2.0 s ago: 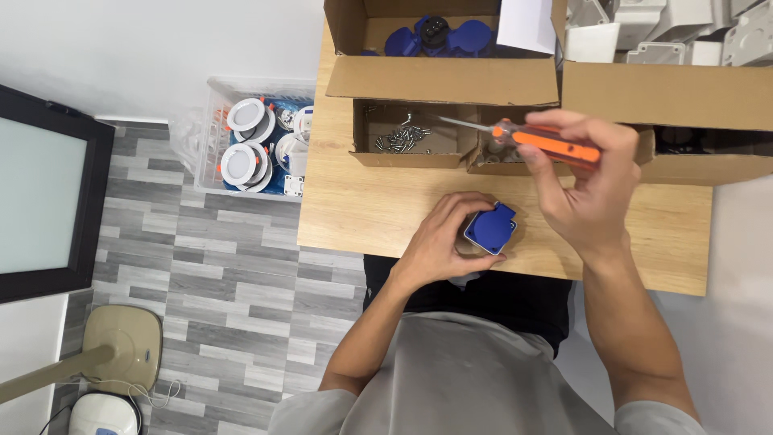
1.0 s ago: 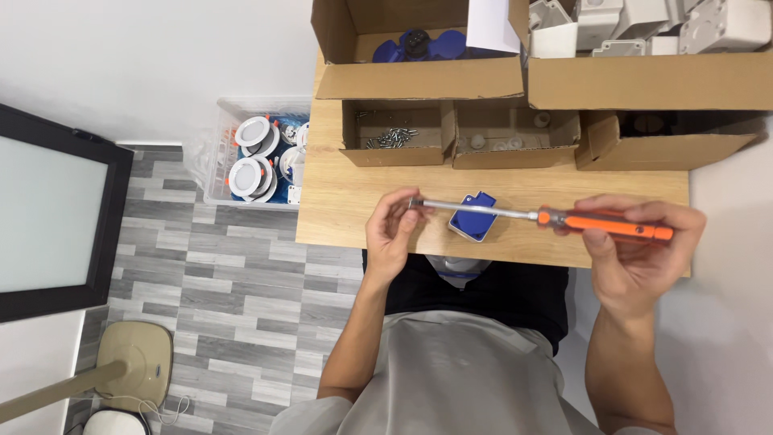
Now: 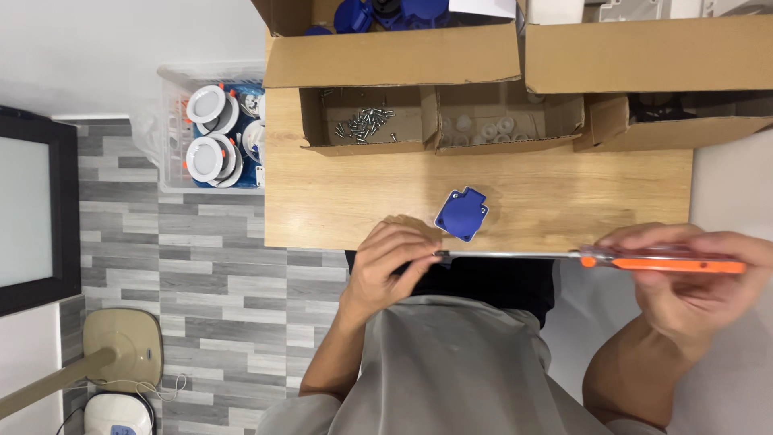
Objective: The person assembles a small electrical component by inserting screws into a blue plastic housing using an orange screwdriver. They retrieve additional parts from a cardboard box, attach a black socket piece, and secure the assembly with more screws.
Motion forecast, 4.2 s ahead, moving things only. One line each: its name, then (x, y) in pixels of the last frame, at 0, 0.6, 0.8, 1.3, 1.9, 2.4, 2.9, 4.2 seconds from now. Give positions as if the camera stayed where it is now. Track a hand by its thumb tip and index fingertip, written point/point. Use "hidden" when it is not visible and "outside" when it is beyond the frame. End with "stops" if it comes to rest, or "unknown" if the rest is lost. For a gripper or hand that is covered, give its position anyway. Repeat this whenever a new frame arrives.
orange-handled screwdriver: (592, 259) (633, 258) (628, 251) (606, 237) (567, 241) (554, 237) (558, 249) (548, 246)
blue and white socket housing: (461, 214) (459, 217) (457, 220) (456, 226) stops
small silver screw: (436, 256) (479, 253) (479, 245) (479, 235) (480, 229) stops
left hand: (440, 255)/(436, 250) (438, 247)/(464, 187) (438, 242)/(459, 186) (458, 248)/(461, 193) (473, 250)/(467, 194) (477, 257)/(469, 199) stops
right hand: (636, 271)/(697, 251) (733, 283)/(716, 232) (721, 275)/(710, 226) (668, 253)/(657, 209) (615, 265)/(583, 197) (565, 267)/(601, 208) (596, 261)/(536, 185) (596, 269)/(559, 246)

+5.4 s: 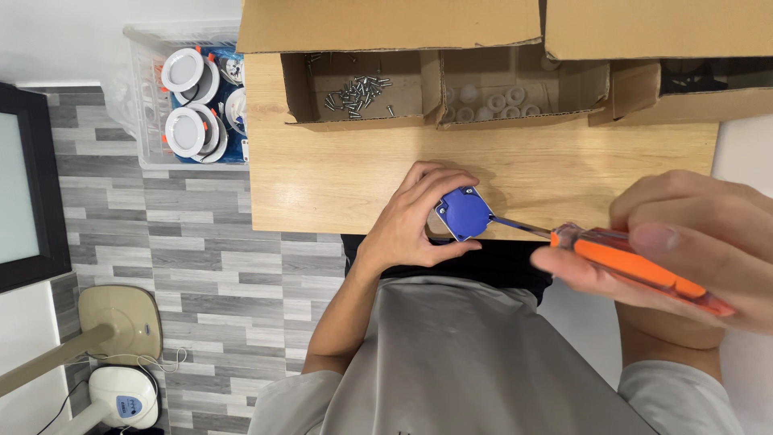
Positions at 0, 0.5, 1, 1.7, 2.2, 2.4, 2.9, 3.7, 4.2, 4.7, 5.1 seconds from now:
orange-handled screwdriver: (580, 243) (583, 249) (582, 242) (561, 252) (563, 253) (568, 275) (563, 245) (566, 249) (560, 246) (570, 259) (562, 246)
right hand: (547, 255)/(628, 223) (669, 278)/(581, 248) (557, 268)/(650, 219) (609, 273)/(571, 243) (617, 284)/(599, 280) (617, 287)/(561, 247) (550, 263)/(601, 230) (623, 288)/(614, 246) (527, 261)/(582, 252) (600, 309)/(531, 270) (613, 269)/(573, 230)

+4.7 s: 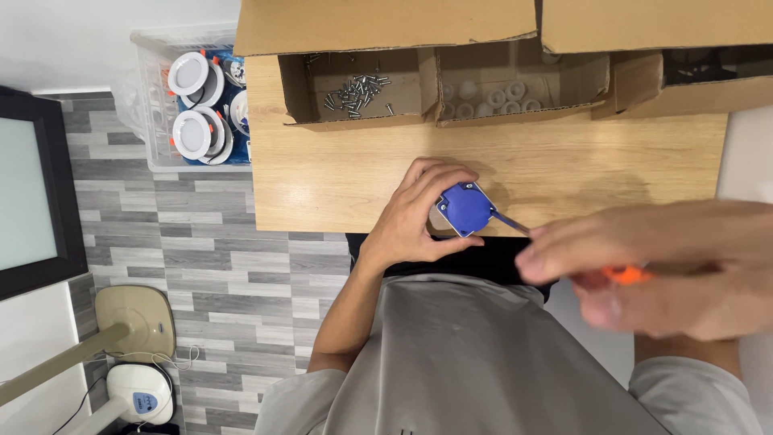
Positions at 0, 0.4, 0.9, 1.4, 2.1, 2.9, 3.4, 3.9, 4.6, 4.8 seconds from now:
orange-handled screwdriver: (565, 255) (558, 242) (546, 235) (622, 183) (439, 89) (467, 92) (563, 178) (565, 206) (576, 215) (577, 215)
small silver screw: hidden hidden hidden hidden hidden (402, 77) (378, 151) (399, 196) (412, 207) (412, 205)
left hand: (485, 246)/(474, 179) (486, 248)/(469, 182) (484, 249)/(459, 181) (480, 244)/(454, 182) (482, 244)/(456, 180) (481, 255)/(457, 181) (364, 186)/(362, 149) (387, 199)/(400, 186) (404, 210)/(404, 203) (408, 209)/(404, 204)
right hand: (596, 305)/(527, 267) (609, 265)/(568, 226) (529, 260)/(600, 264) (660, 177)/(623, 183) (463, 102)/(476, 91) (504, 107)/(532, 93) (645, 205)/(693, 187) (644, 218)/(679, 205) (658, 228)/(690, 213) (660, 229)/(690, 211)

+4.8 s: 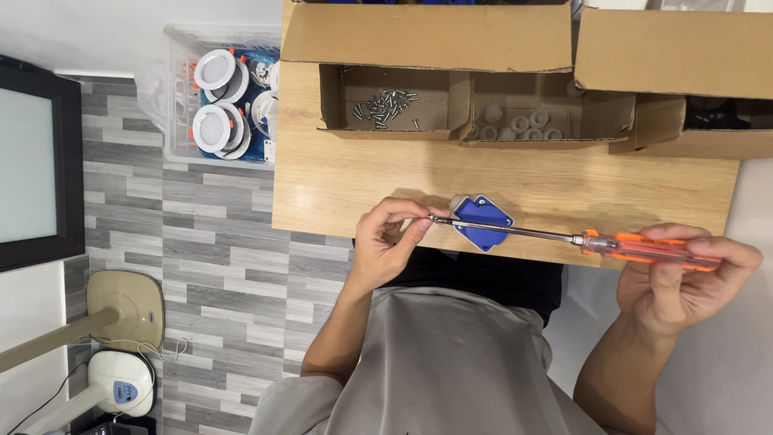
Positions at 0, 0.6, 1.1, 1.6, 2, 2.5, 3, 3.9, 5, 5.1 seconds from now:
orange-handled screwdriver: (589, 243) (590, 242) (586, 245) (581, 247) (595, 269) (628, 280) (641, 281) (617, 238) (585, 243) (581, 248)
blue and white socket housing: (482, 224) (482, 224) (482, 224) (482, 224) (482, 224) (482, 224) (477, 225) (467, 231) stops
small silver screw: (431, 217) (434, 220) (433, 223) (433, 228) (445, 250) (469, 282) (489, 264) (496, 229) stops
left hand: (429, 222)/(426, 216) (429, 222)/(430, 222) (430, 226)/(429, 224) (435, 230)/(434, 229) (443, 247)/(443, 254) (463, 282)/(464, 283) (467, 250)/(488, 202) (480, 255)/(487, 205) stops
right hand: (671, 264)/(701, 249) (670, 261)/(701, 247) (665, 263)/(693, 252) (661, 265)/(690, 256) (660, 293)/(709, 280) (718, 284)/(694, 260) (767, 310)/(731, 255) (702, 262)/(681, 205) (651, 263)/(635, 243) (635, 272)/(624, 245)

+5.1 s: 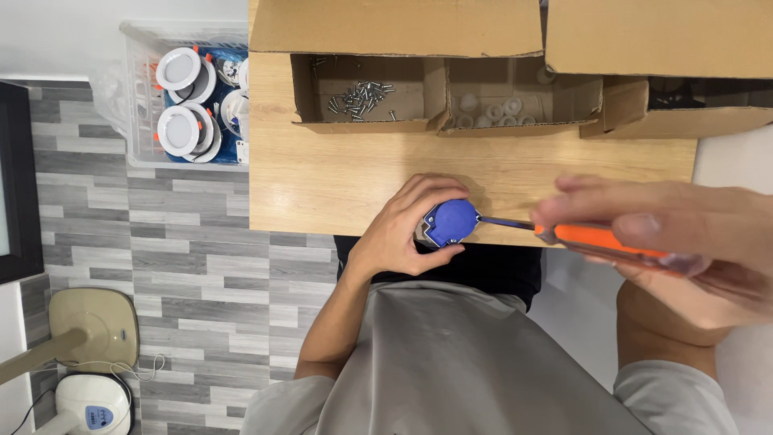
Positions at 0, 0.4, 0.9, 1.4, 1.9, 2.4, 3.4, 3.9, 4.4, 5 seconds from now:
orange-handled screwdriver: (563, 231) (558, 237) (558, 236) (554, 246) (553, 243) (553, 241) (543, 240) (542, 236) (540, 240) (553, 281)
right hand: (614, 251)/(604, 225) (538, 256)/(596, 210) (599, 266)/(592, 245) (602, 281)/(565, 252) (552, 283)/(587, 223) (547, 281)/(584, 226) (527, 267)/(563, 220) (583, 255)/(554, 247) (540, 268)/(567, 220) (566, 285)/(531, 255)

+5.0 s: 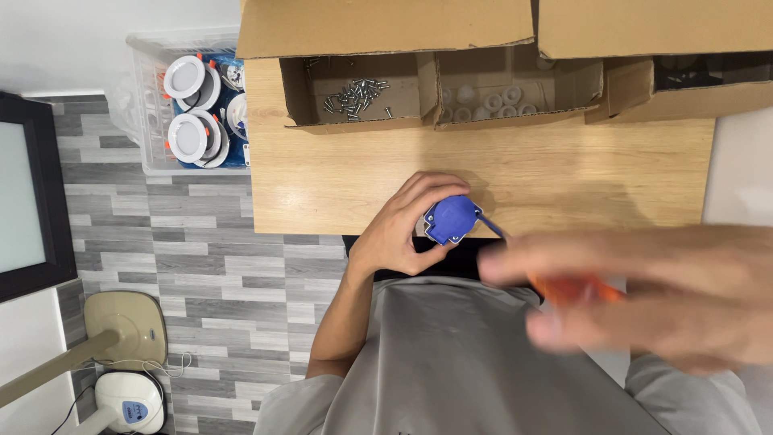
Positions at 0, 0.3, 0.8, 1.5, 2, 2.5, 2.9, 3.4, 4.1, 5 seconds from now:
orange-handled screwdriver: (546, 278) (538, 270) (532, 246) (531, 248) (574, 240) (610, 196) (575, 171) (509, 171) (506, 166) (501, 155)
blue and white socket housing: (449, 220) (449, 221) (449, 221) (452, 223) (454, 229) (452, 235) (451, 233) (431, 217) (449, 208) (441, 202)
small silver screw: (477, 213) (478, 214) (480, 216) (488, 226) (482, 219) (481, 225) hidden hidden hidden hidden
left hand: (454, 239)/(468, 191) (458, 242)/(467, 193) (460, 243)/(466, 193) (464, 248)/(468, 194) (465, 254)/(469, 201) (479, 270)/(458, 195) (470, 257)/(455, 196) (456, 242)/(435, 177) (457, 237)/(435, 177) (456, 231)/(433, 176)
right hand: (562, 281)/(520, 252) (554, 309)/(514, 277) (549, 266)/(513, 252) (506, 249)/(526, 225) (531, 243)/(600, 190) (666, 166)/(745, 149) (638, 151)/(682, 133) (534, 188)/(549, 171) (533, 184)/(547, 166) (536, 167)/(544, 157)

